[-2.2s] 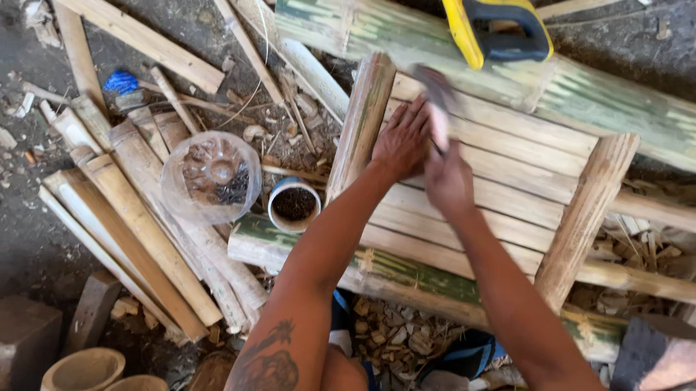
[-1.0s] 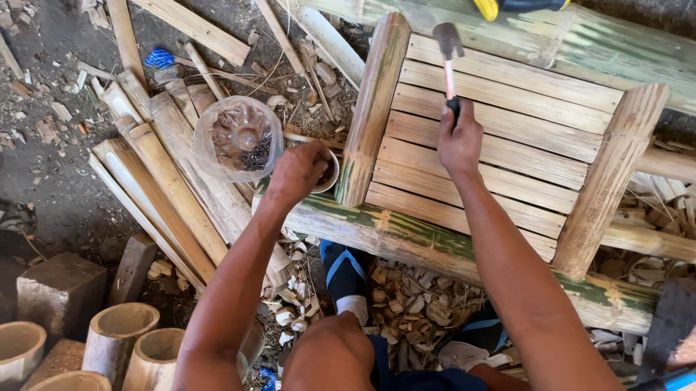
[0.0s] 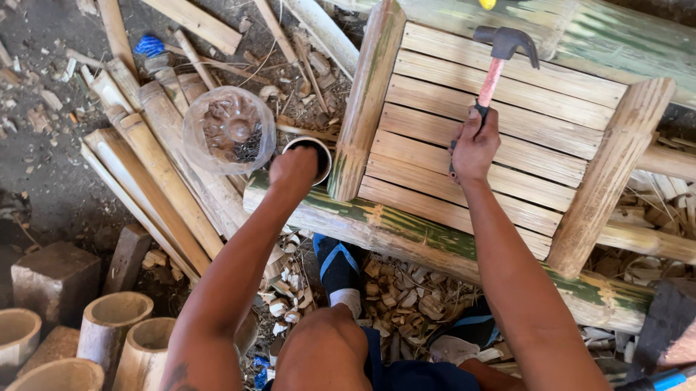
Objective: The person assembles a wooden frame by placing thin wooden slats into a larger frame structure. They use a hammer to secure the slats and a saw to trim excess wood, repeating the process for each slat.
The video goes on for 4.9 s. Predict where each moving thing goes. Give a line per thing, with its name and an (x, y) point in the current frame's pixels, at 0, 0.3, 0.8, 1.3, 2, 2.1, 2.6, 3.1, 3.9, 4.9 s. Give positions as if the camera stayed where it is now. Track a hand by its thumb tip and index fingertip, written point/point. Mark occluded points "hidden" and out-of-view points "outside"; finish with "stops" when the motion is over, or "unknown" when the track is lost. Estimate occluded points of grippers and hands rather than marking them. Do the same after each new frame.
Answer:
claw hammer: (490, 83) (490, 83) (490, 82) (518, 102) (530, 124) (526, 126) (536, 104) (536, 142) (541, 101) (516, 170)
left hand: (307, 161)/(306, 161) (310, 162)/(308, 162) (315, 162)/(315, 161) (455, 84)/(452, 81) (522, 53)/(519, 49) (521, 56)/(520, 51) (515, 58)/(516, 43) (488, 86)/(500, 50) (478, 96)/(489, 62) (225, 219)/(198, 212)
right hand: (475, 111)/(468, 115) (474, 111)/(467, 114) (475, 111)/(467, 114) (503, 117)/(494, 114) (541, 138)/(544, 129) (543, 138)/(552, 125) (551, 128)/(555, 127) (550, 131)/(562, 119) (551, 136)/(557, 139) (290, 246)/(288, 234)

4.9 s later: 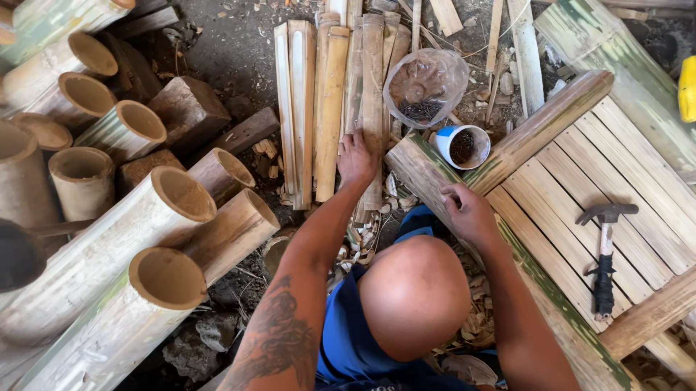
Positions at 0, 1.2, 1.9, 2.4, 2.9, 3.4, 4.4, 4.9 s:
flat bamboo slat: (372, 111) (582, 188) (583, 182) (575, 177) (584, 174) (609, 178) outside outside
left hand: (375, 152)/(358, 134) (535, 217)/(550, 238) (533, 209)/(544, 233) (540, 209)/(548, 210) (537, 215)/(549, 206) (547, 227)/(558, 212) outside outside
right hand: (444, 198)/(445, 189) (519, 249)/(525, 244) (514, 244)/(515, 244) (576, 226)/(566, 231) (567, 223)/(559, 227) outside outside outside

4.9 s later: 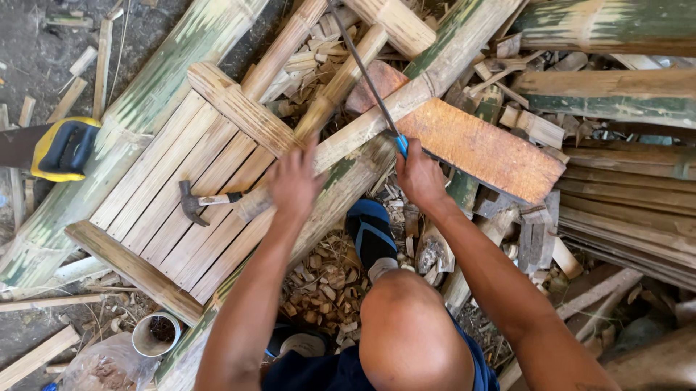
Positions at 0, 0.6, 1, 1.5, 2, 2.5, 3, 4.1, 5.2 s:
flat bamboo slat: (375, 119) (431, 107) (427, 97) (429, 102) (451, 111) (411, 139) (408, 143) (315, 174) (126, 283)
machete with blue handle: (374, 89) (467, 69) (448, 82) (443, 81) (465, 70) (496, 88) (422, 102) (403, 89) (351, 217)
left hand: (333, 173)/(313, 128) (370, 201)/(366, 172) (367, 193)/(366, 171) (372, 189)/(370, 167) (356, 195)/(358, 175) (346, 197)/(351, 179) (335, 195)/(343, 178) (307, 201)/(294, 164) (162, 302)/(127, 277)
right hand: (398, 150)/(409, 139) (446, 127)/(459, 120) (435, 122)/(450, 117) (443, 130)/(465, 119) (433, 150)/(443, 148) (456, 158)/(462, 155) (433, 166)/(444, 166) (424, 161)/(441, 144) (170, 285)/(156, 271)

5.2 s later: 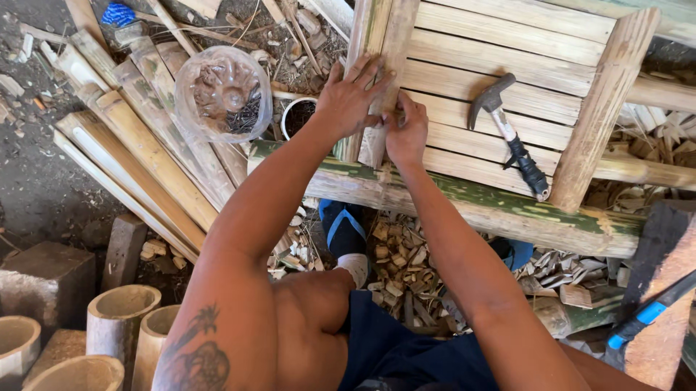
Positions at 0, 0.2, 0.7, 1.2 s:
left hand: (378, 126)/(391, 72) (384, 124)/(391, 71) (382, 120)/(388, 74) (312, 125)/(311, 125)
right hand: (388, 118)/(399, 95) (392, 113)/(401, 91) (392, 111)/(402, 84) (379, 133)/(388, 116)

